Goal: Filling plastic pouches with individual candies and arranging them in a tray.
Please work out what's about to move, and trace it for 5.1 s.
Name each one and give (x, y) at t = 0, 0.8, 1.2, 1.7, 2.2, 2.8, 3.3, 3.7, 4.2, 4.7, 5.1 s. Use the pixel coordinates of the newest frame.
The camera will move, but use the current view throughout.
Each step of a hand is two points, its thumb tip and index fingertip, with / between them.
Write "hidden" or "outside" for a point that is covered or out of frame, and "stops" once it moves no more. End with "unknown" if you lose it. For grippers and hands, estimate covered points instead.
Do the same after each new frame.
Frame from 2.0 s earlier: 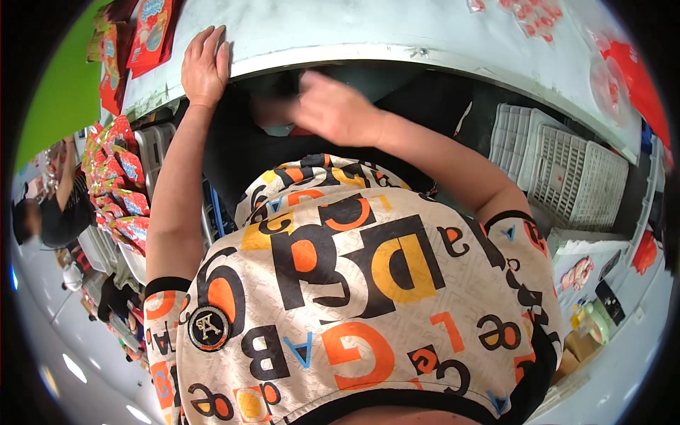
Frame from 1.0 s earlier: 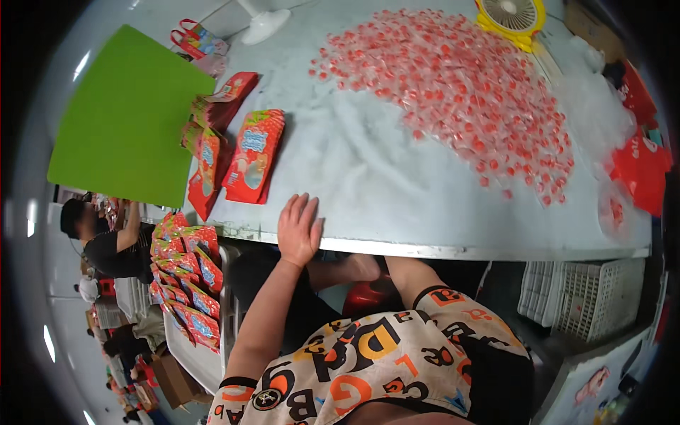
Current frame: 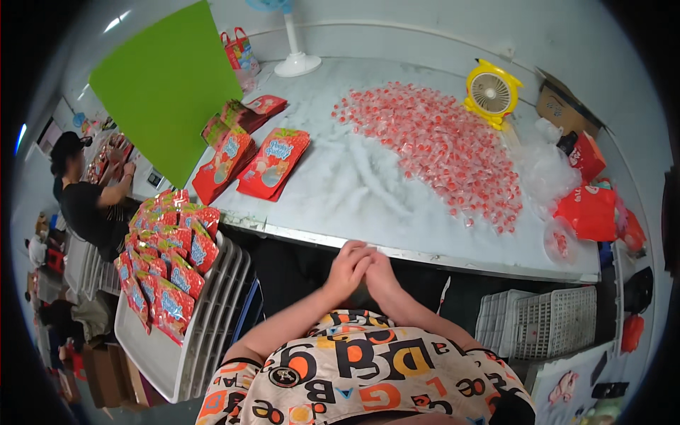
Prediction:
left hand: (356, 255)/(354, 238) (349, 259)/(361, 257) (341, 263)/(353, 262) (366, 278)/(368, 290) (378, 275)/(384, 275) (398, 249)/(401, 240) (376, 247)/(377, 228) (312, 193)/(315, 183) (288, 174)/(279, 158) (270, 163)/(271, 158) (274, 169)/(275, 164)
right hand: (354, 260)/(348, 260) (355, 255)/(354, 249) (368, 270)/(368, 245) (373, 284)/(372, 275) (384, 273)/(388, 258) (404, 246)/(401, 246) (379, 231)/(379, 227) (397, 207)/(398, 200) (415, 186)/(416, 181) (415, 182)/(415, 176) (430, 171)/(423, 171)

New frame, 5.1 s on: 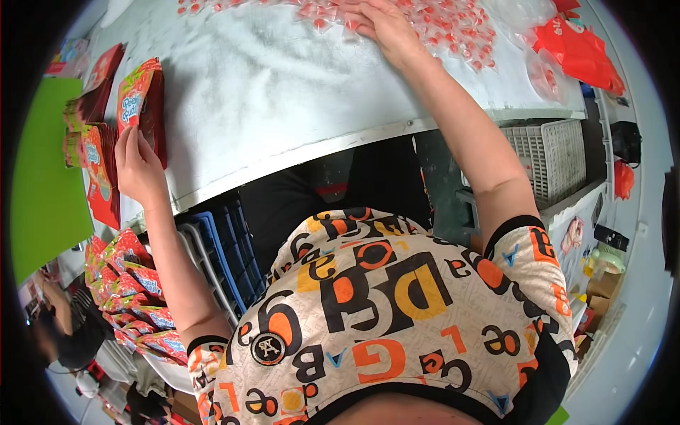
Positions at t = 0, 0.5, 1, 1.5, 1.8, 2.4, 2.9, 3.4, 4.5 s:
red Peeled Fudge pouch: (136, 106) (261, 122) (272, 137) (297, 161) (292, 176) (269, 156) (296, 145) (315, 156) (267, 214)
left hand: (138, 133)/(136, 125) (262, 157)/(268, 140) (288, 160)/(288, 145) (243, 177)/(246, 167) (316, 156)/(306, 167) (328, 161)/(319, 172) (351, 182)/(344, 185) (368, 207)/(365, 194) (253, 223)/(251, 226)
right hand: (357, 4)/(345, 8) (308, 102)/(303, 108) (325, 111)/(319, 114) (335, 134)/(331, 138) (326, 162)/(329, 163) (334, 156)/(333, 159) (327, 172)/(321, 171) (312, 165)/(294, 156) (335, 45)/(328, 38)

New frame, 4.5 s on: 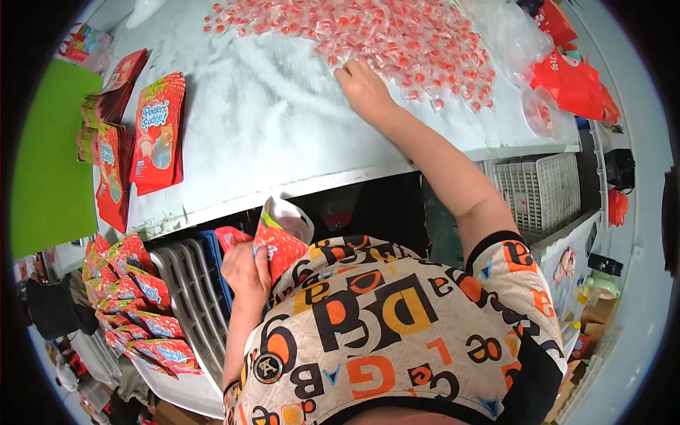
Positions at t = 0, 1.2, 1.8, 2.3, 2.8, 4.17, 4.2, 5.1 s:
red Peeled Fudge pouch: (273, 238) (295, 245) (298, 247) (299, 245) (292, 247) (291, 239) stops
small bunch of wrapped red candies: hidden (284, 110) (284, 110) (269, 111) (210, 143) (210, 153) stops
left hand: (259, 246)/(257, 248) (283, 247)/(279, 250) (286, 250)/(283, 252) (287, 247)/(284, 248) (280, 252)/(277, 254) (279, 244)/(277, 251) stops
right hand: (347, 82)/(340, 74) (319, 75)/(320, 77) (310, 98)/(304, 80) (266, 133)/(264, 100) (204, 138)/(201, 106) (359, 69)/(347, 65) (354, 72)/(343, 65) (299, 92)/(296, 83)

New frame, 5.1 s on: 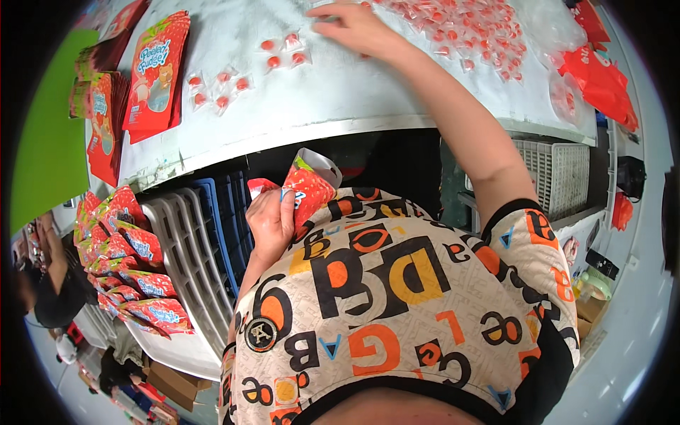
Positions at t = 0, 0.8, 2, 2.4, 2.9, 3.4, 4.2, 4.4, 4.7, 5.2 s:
small bunch of wrapped red candies: (284, 51) (267, 50) (254, 61) stops
small bunch of wrapped red candies: hidden hidden (358, 39) (349, 48) (357, 61) (356, 62) (350, 55) (325, 63) (288, 80) (288, 76)
right hand: (321, 33)/(317, 25) (258, 66)/(259, 36) (379, 37)/(375, 23) (354, 57)/(351, 38) (381, 84)/(382, 59) (376, 72)/(377, 50) (347, 65)/(358, 36) (306, 62)/(313, 36) (300, 55)/(297, 36) (377, 23)/(369, 7)

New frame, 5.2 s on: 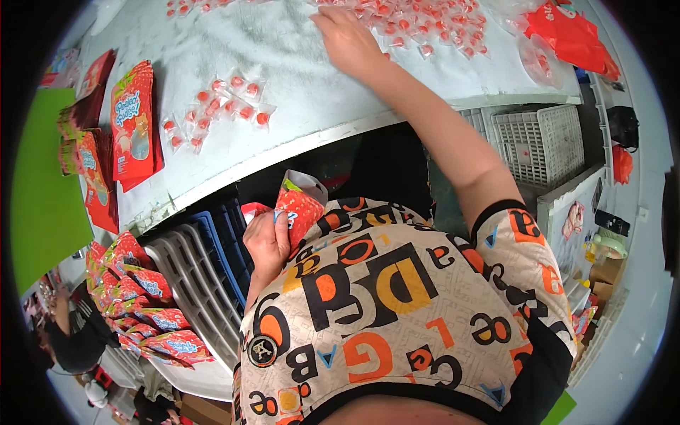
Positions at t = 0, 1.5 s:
right hand: (327, 31)/(316, 18) (349, 64)/(340, 48)

